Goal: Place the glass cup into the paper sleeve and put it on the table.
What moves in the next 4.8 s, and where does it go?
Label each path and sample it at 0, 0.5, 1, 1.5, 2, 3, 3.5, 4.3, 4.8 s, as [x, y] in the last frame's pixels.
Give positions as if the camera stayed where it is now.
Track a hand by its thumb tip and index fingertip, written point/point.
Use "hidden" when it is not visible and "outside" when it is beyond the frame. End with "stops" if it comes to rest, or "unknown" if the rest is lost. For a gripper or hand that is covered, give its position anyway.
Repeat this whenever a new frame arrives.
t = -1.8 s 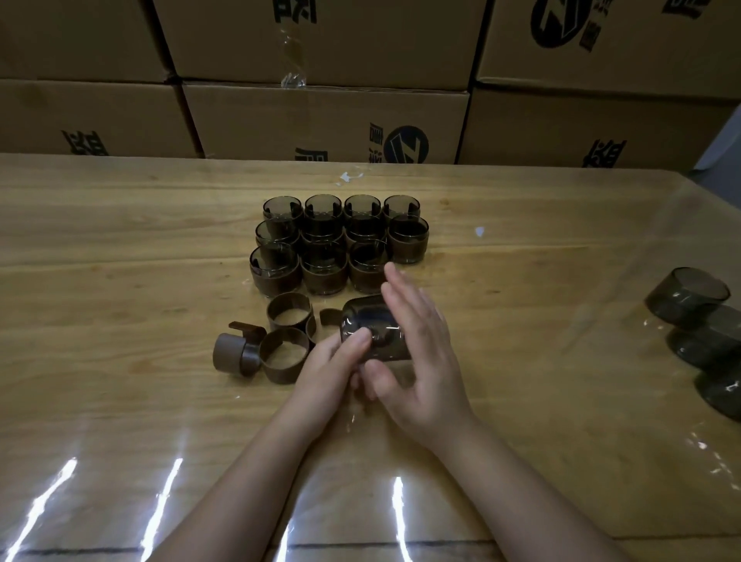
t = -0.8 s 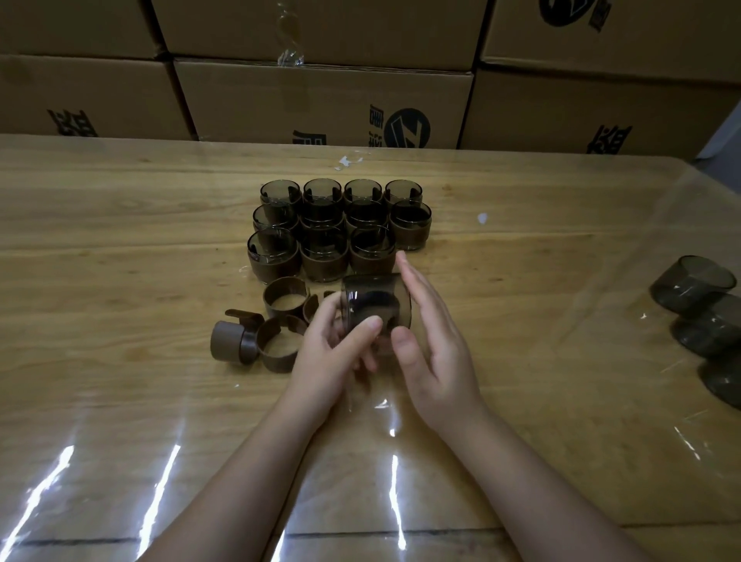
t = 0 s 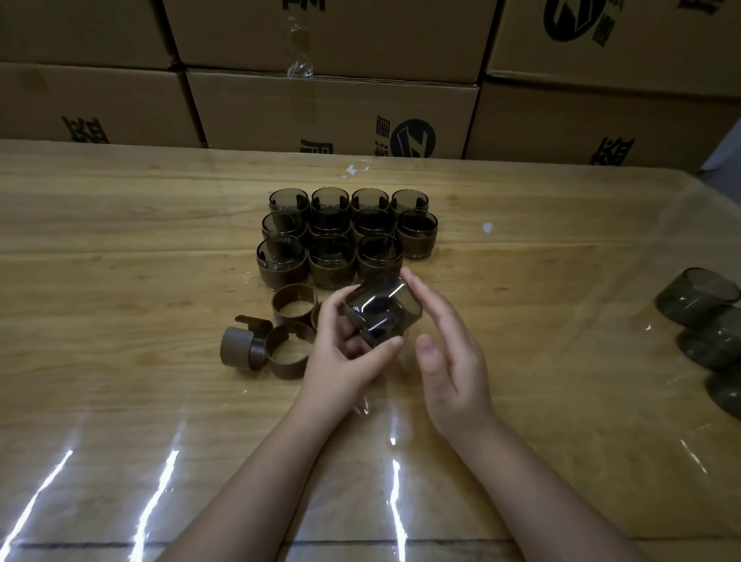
smoky glass cup: [382, 308] [363, 297] [386, 317] [385, 325] [406, 306] [387, 347] [378, 327] [398, 329] [402, 338]
left hand: [407, 349]/[367, 289] [384, 333]/[350, 279] [397, 358]/[371, 289] [393, 360]/[362, 274] [398, 364]/[373, 281] [405, 347]/[387, 287] [362, 276]/[386, 277] [393, 304]/[404, 300] [390, 307]/[401, 305]
right hand: [421, 318]/[412, 275] [416, 317]/[410, 273] [431, 317]/[420, 272] [388, 334]/[401, 282] [410, 318]/[432, 268] [413, 320]/[389, 312] [374, 351]/[384, 305] [402, 323]/[403, 292] [401, 336]/[402, 304]

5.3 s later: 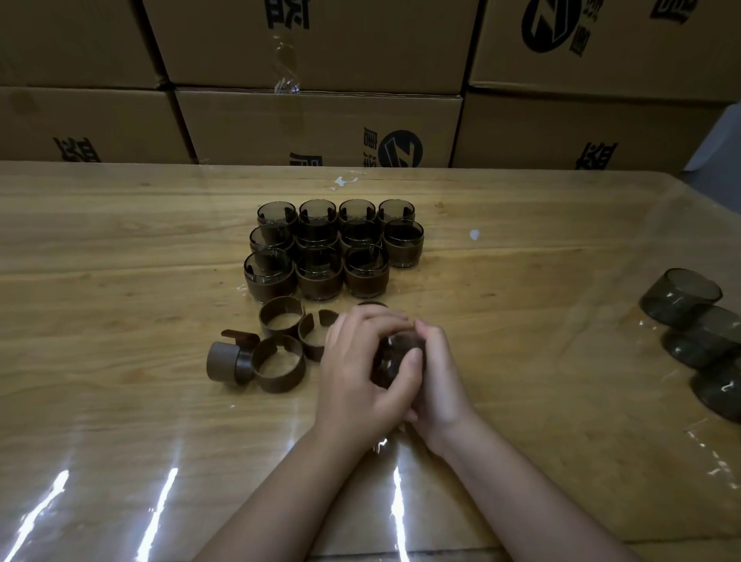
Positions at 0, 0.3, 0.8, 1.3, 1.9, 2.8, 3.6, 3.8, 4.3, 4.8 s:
smoky glass cup: [397, 360] [395, 360] [390, 341] [350, 332] [386, 329] [411, 340] [411, 349] [411, 352] [421, 352] [421, 353]
brown paper sleeve: [370, 308] [370, 308] [370, 308] [370, 308] [431, 296] [426, 358] [410, 355] [407, 357] [417, 355] [417, 355]
left hand: [413, 344]/[411, 318] [424, 357]/[415, 301] [425, 369]/[391, 315] [348, 308]/[357, 306] [414, 354]/[391, 298] [412, 342]/[409, 306] [423, 353]/[412, 306] [426, 355]/[423, 310] [423, 348]/[426, 313] [424, 349]/[425, 313]
right hand: [407, 318]/[371, 349] [399, 319]/[368, 352] [416, 311]/[383, 342] [392, 344]/[378, 322] [453, 287]/[441, 287] [453, 293]/[426, 314] [420, 312]/[395, 306] [425, 310]/[399, 316] [435, 304]/[415, 322] [441, 302]/[413, 314]

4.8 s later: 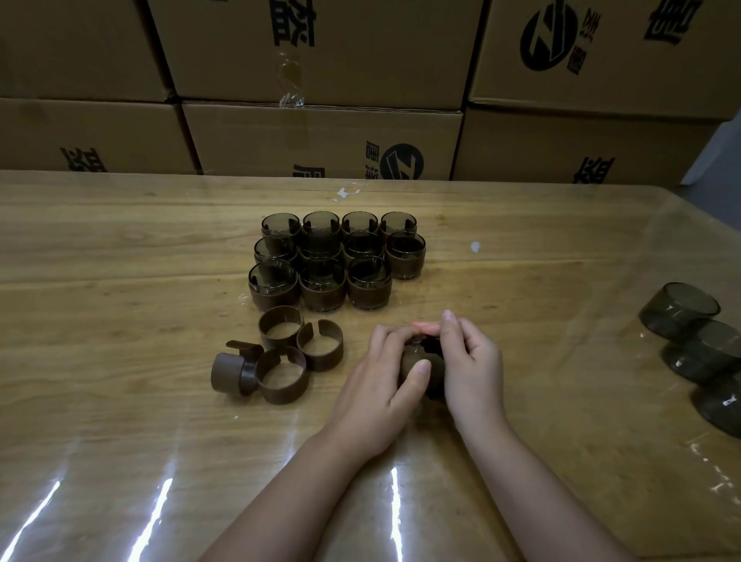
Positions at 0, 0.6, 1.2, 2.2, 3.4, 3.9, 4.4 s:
smoky glass cup: [425, 365] [419, 376] [413, 380] [405, 405] [403, 366] [377, 328] [383, 325]
brown paper sleeve: [423, 369] [412, 367] [412, 371] [408, 386] [403, 349] [377, 324] [382, 324]
left hand: [428, 362]/[428, 325] [422, 367]/[415, 313] [409, 367]/[416, 316] [403, 340]/[416, 354] [381, 331]/[402, 332] [349, 311]/[382, 300] [379, 323]/[370, 284]
right hand: [444, 314]/[417, 326] [439, 306]/[406, 316] [409, 331]/[389, 323] [423, 320]/[395, 339] [414, 334]/[405, 319] [391, 341]/[399, 298] [399, 337]/[403, 296]

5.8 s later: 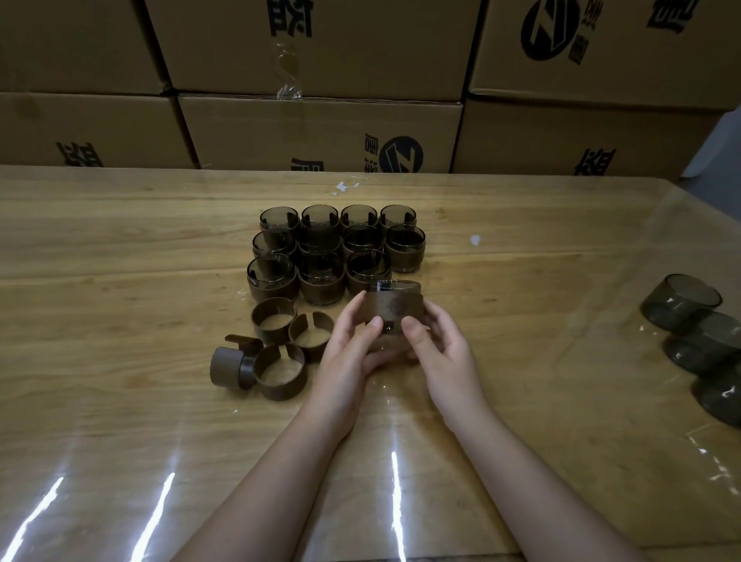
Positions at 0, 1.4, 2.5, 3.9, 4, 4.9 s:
smoky glass cup: [393, 308] [412, 321] [412, 275] [420, 273] stops
brown paper sleeve: [393, 306] [406, 334] [410, 285] [426, 284] stops
smoky glass cup: [681, 302] [681, 302] [681, 302] [635, 269] [562, 269] [392, 310]
left hand: [381, 321]/[375, 291] [395, 342]/[387, 313] [399, 345]/[404, 328] [397, 349]/[411, 347] [395, 342]/[405, 330] [368, 311]/[378, 303]
right hand: [401, 320]/[405, 300] [398, 324]/[414, 309] [404, 288]/[436, 261] [595, 279]/[595, 286] [541, 274]/[526, 278] [414, 327]/[418, 287]

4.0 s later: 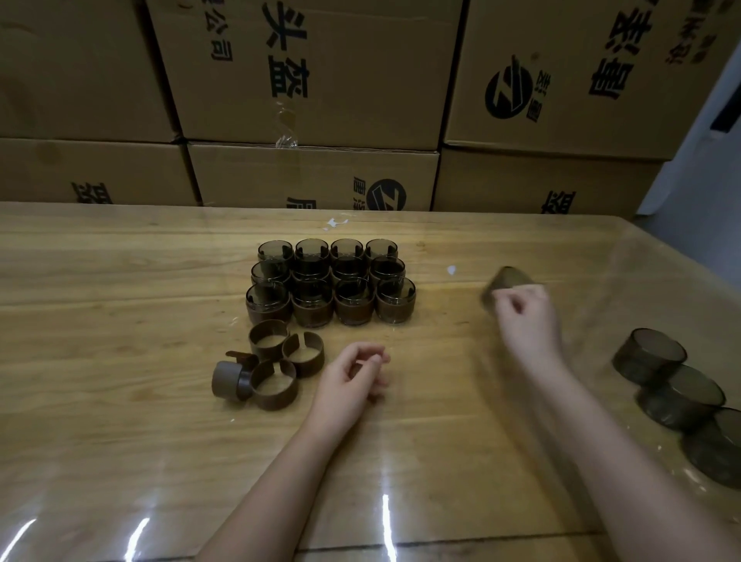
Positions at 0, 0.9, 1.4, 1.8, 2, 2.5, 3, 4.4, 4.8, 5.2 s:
smoky glass cup: [508, 291] [368, 322] [369, 319] [372, 315] [375, 318] [383, 326] [370, 311] [369, 311] [387, 322] [374, 319]
left hand: [376, 357]/[385, 346] [352, 329]/[362, 324] [369, 346]/[358, 320] [382, 350]/[349, 319] [387, 353]/[351, 313] [380, 353]/[364, 311] [378, 341]/[345, 305] [374, 343]/[341, 304] [383, 351]/[358, 308] [370, 343]/[353, 315]
right hand: [502, 298]/[491, 301] [392, 343]/[395, 308] [390, 340]/[391, 311] [400, 337]/[396, 309] [402, 335]/[396, 307] [407, 328]/[392, 308] [408, 328]/[389, 309] [416, 328]/[395, 312] [419, 327]/[400, 305] [400, 334]/[386, 315]

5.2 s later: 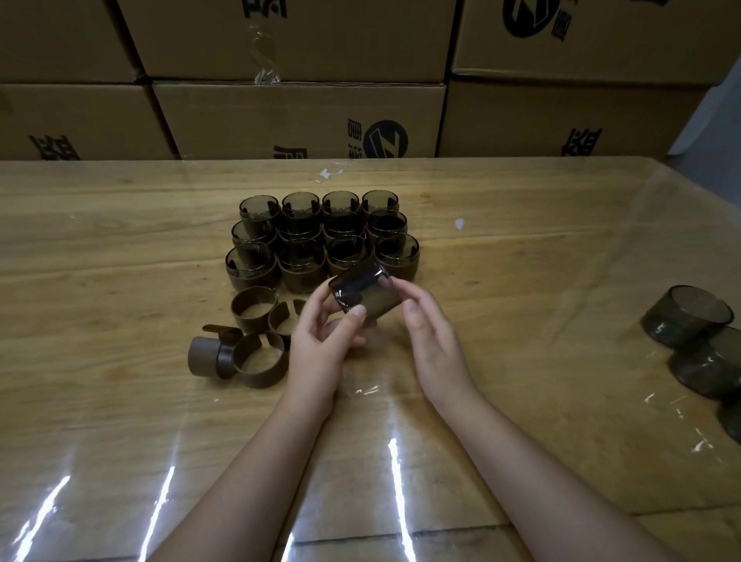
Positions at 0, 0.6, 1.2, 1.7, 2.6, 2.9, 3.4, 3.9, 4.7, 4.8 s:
smoky glass cup: [365, 291] [373, 293] [379, 287] [383, 292] [349, 315] [370, 328] [382, 335] [372, 335] [381, 342] [379, 343]
left hand: [367, 312]/[347, 279] [375, 318]/[343, 271] [382, 321]/[359, 275] [386, 323]/[350, 266] [341, 292]/[352, 283] [361, 300]/[374, 303] [388, 323]/[383, 302] [360, 306]/[374, 318] [373, 310]/[381, 328] [367, 307]/[379, 330]
right hand: [401, 302]/[384, 279] [387, 313]/[372, 310] [390, 311]/[377, 306] [392, 310]/[379, 307] [368, 330]/[349, 318] [370, 332]/[374, 286] [390, 313]/[376, 309] [360, 344]/[374, 303] [385, 328]/[377, 300] [361, 344]/[374, 288]

